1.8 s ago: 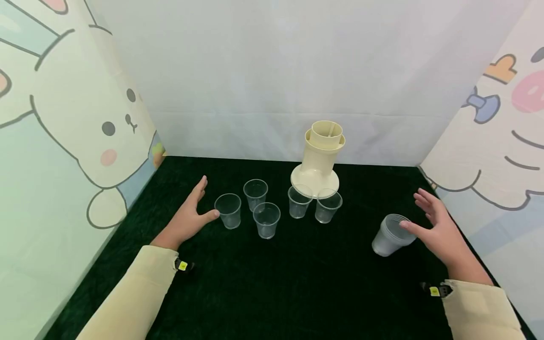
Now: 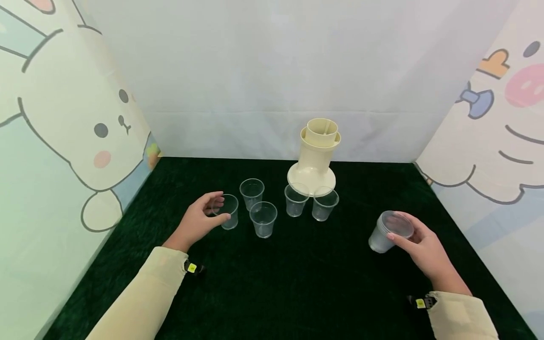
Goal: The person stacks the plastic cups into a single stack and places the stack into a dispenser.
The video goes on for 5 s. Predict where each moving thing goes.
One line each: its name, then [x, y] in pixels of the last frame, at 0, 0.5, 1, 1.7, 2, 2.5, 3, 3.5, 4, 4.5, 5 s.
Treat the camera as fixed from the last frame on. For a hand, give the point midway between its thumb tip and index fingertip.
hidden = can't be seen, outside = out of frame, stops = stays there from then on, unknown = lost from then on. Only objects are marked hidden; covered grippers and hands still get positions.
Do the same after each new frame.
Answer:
clear plastic cup: [226, 212] [224, 197] [251, 185] [304, 191] [328, 188] [354, 186] [393, 189] [410, 197] [412, 208] [407, 218] [398, 223]
left hand: [225, 203] [225, 189] [252, 175] [310, 175] [334, 177] [364, 174] [403, 177] [426, 185] [427, 200] [421, 210] [411, 214]

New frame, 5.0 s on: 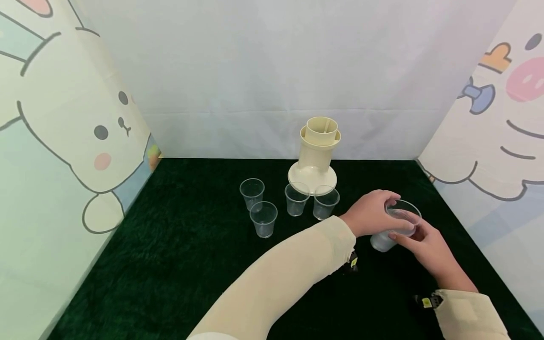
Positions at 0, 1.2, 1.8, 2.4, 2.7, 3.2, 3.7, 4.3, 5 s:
left hand: [412, 212] [404, 209] [355, 219] [291, 204] [268, 202] [252, 205] [258, 210] [264, 211] [268, 210]

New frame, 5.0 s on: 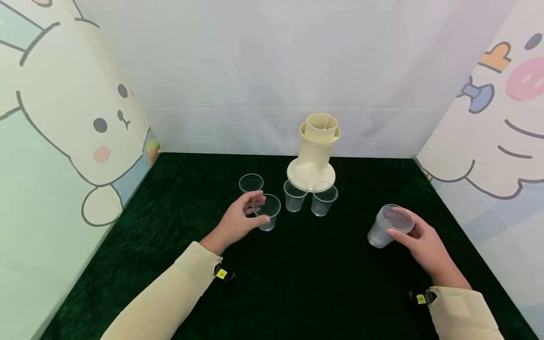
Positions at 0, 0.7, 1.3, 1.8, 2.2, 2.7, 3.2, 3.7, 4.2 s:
clear plastic cup: [266, 212] [293, 201] [323, 199] [351, 196] [375, 195] [406, 191] [410, 199] [403, 207] [402, 211]
left hand: [266, 205] [296, 193] [329, 190] [361, 186] [385, 185] [416, 180] [422, 189] [414, 198] [413, 202]

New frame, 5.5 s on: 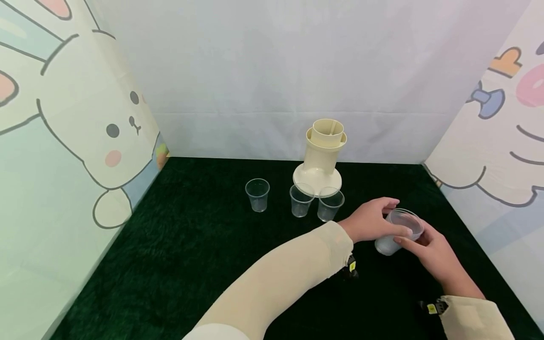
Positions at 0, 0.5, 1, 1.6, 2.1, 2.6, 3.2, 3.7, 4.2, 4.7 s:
left hand: [409, 216] [400, 207] [361, 190] [301, 173] [263, 166] [254, 176] [257, 186] stops

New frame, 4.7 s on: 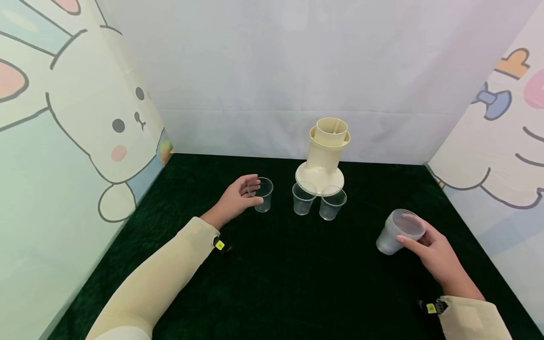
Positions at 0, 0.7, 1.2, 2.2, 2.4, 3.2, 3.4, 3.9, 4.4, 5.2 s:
clear plastic cup: [262, 195] [271, 191] [284, 184] [343, 180] [355, 179] [385, 184] [398, 190] [426, 207] [419, 214] [407, 225]
left hand: [260, 187] [268, 181] [284, 174] [348, 168] [361, 167] [395, 173] [409, 180] [439, 198] [430, 205] [420, 219]

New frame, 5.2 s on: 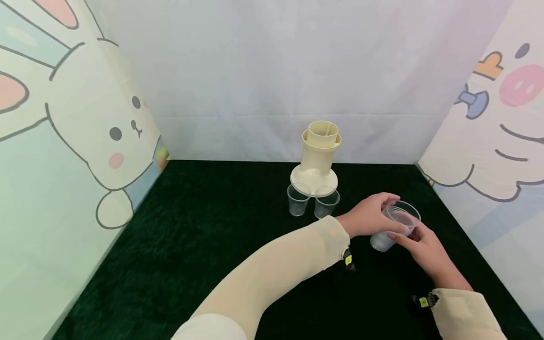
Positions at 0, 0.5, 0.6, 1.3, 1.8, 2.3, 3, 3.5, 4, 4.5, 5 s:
clear plastic cup: [298, 200] [298, 200] [298, 200] [298, 200] [298, 200] [298, 200] [298, 200] [298, 200] [298, 200] [292, 194] [290, 189]
left hand: [409, 214] [406, 212] [404, 211] [385, 194] [335, 179] [299, 180] [293, 189] [296, 190] stops

